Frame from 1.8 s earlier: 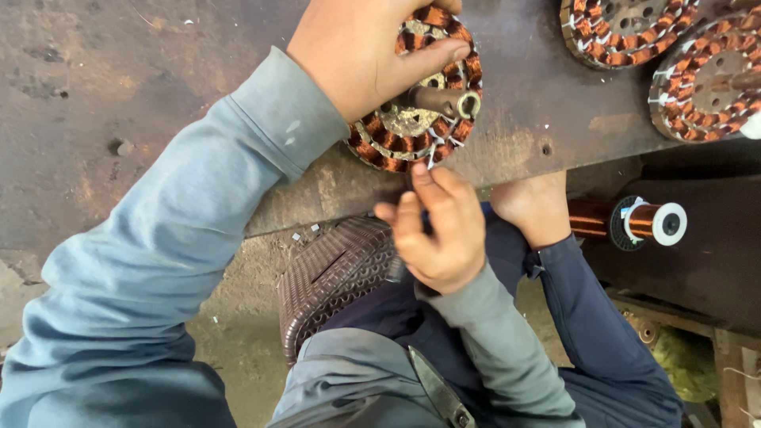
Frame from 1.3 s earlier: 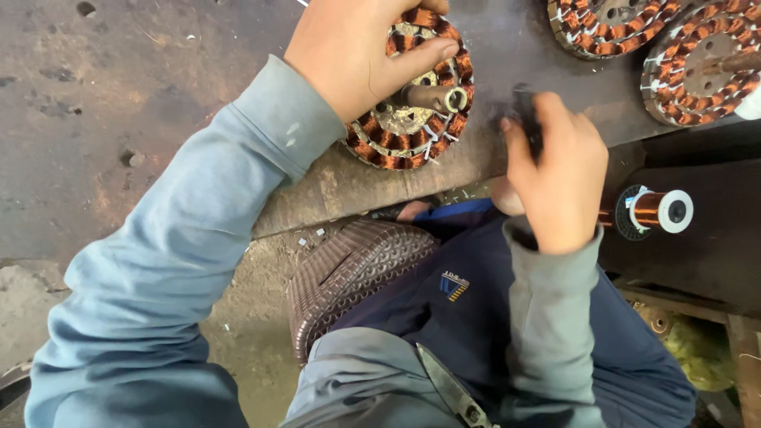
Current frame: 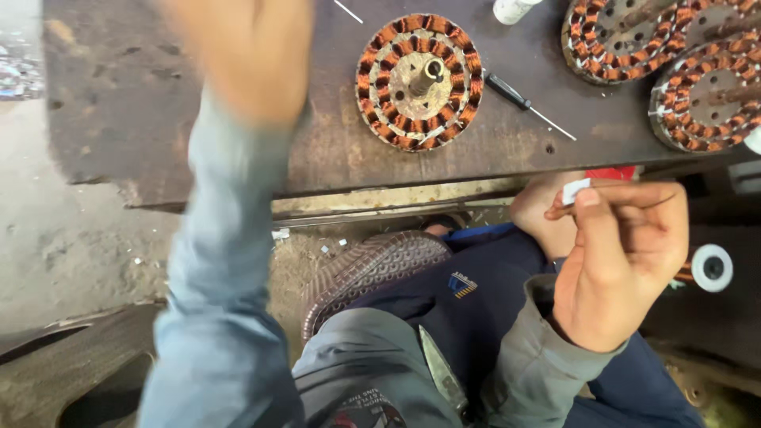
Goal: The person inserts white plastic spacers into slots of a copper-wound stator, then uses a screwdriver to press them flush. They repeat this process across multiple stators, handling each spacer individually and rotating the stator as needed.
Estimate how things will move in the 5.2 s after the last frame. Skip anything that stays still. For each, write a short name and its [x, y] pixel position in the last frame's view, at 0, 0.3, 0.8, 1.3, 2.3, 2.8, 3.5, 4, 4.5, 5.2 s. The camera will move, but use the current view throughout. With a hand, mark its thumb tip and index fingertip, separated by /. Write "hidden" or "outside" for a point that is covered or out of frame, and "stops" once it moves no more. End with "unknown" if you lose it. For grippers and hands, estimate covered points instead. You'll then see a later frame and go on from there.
copper-wound stator with shaft: [419, 83] [419, 83] [419, 83] [419, 83] [419, 83] [419, 83] [419, 83] [419, 83] [419, 83] [435, 95]
small white plastic spacer: [575, 190] [456, 269] [436, 253] [432, 241] [425, 218] [449, 183] [480, 134] [457, 121] [434, 108] [458, 131]
left hand: [298, 11]/outside [461, 294]/[478, 263] [433, 268]/[423, 248] [417, 253]/[409, 237] [408, 237]/[411, 216] [416, 228]/[418, 211] [412, 140]/[399, 134] [427, 98]/[428, 88] [433, 138]/[430, 120] [431, 174]/[422, 161]
right hand: [584, 195]/[606, 200] [480, 264]/[482, 237] [451, 267]/[448, 241] [437, 255]/[443, 242] [431, 229]/[429, 210] [436, 228]/[436, 218] [486, 150]/[499, 143] [446, 117]/[455, 109] [435, 128]/[443, 98] [449, 131]/[457, 132]

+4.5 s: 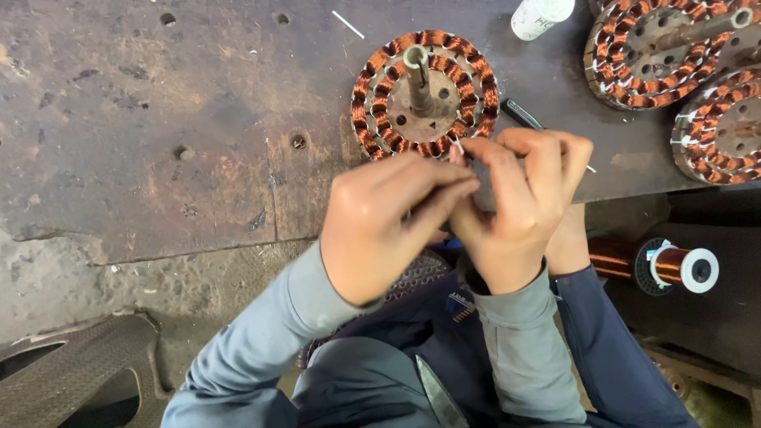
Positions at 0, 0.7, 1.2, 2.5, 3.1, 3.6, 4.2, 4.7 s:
copper-wound stator with shaft: [424, 99] [449, 113] [441, 117] [419, 97] [413, 84] [416, 94] [425, 102] [435, 110]
small white plastic spacer: [459, 147] [480, 166] [472, 168] hidden [448, 136] [447, 141] hidden hidden
left hand: [463, 192]/[461, 173] [455, 226]/[447, 213] [461, 243]/[460, 225] [424, 188]/[466, 146] [433, 145]/[440, 121] [444, 147]/[450, 134] [439, 153]/[449, 139] [442, 162]/[451, 146]
right hand: [458, 168]/[472, 139] [470, 165]/[480, 168] [464, 177]/[480, 171] [487, 200]/[481, 160] [467, 162]/[513, 107] [447, 143]/[507, 107] [455, 138]/[514, 113] [456, 141]/[516, 120]

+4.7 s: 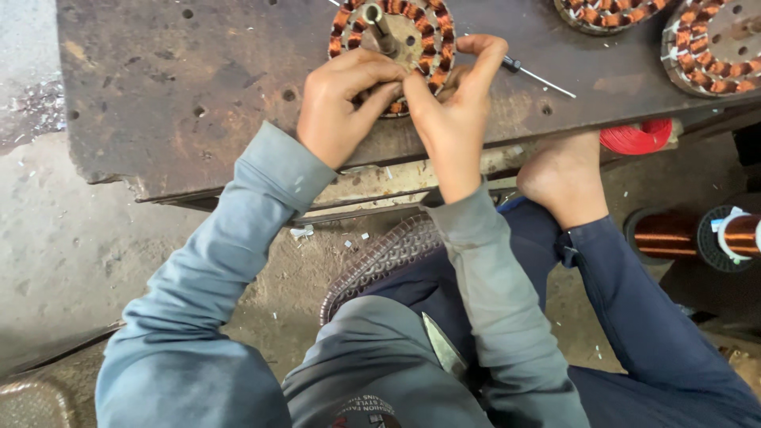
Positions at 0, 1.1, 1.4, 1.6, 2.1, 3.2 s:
left hand: [397, 89]/[399, 70] [292, 131]/[313, 125] [420, 146]/[430, 132] [428, 136]/[446, 118] [422, 119]/[434, 114] [408, 38]/[413, 30]
right hand: [413, 72]/[461, 41] [414, 81]/[414, 65] [435, 128]/[440, 122] [440, 139]/[446, 137] [455, 86]/[462, 82] [422, 133]/[421, 127]

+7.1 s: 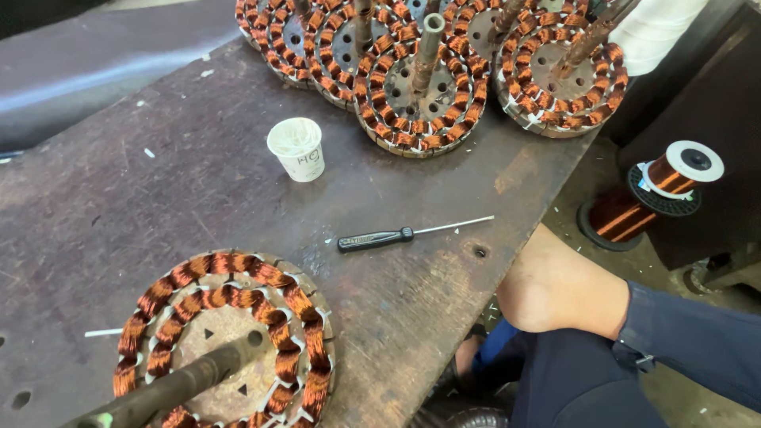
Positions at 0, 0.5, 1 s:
right hand: [494, 276]/[462, 261] [494, 314]/[468, 292] [499, 362]/[509, 321]

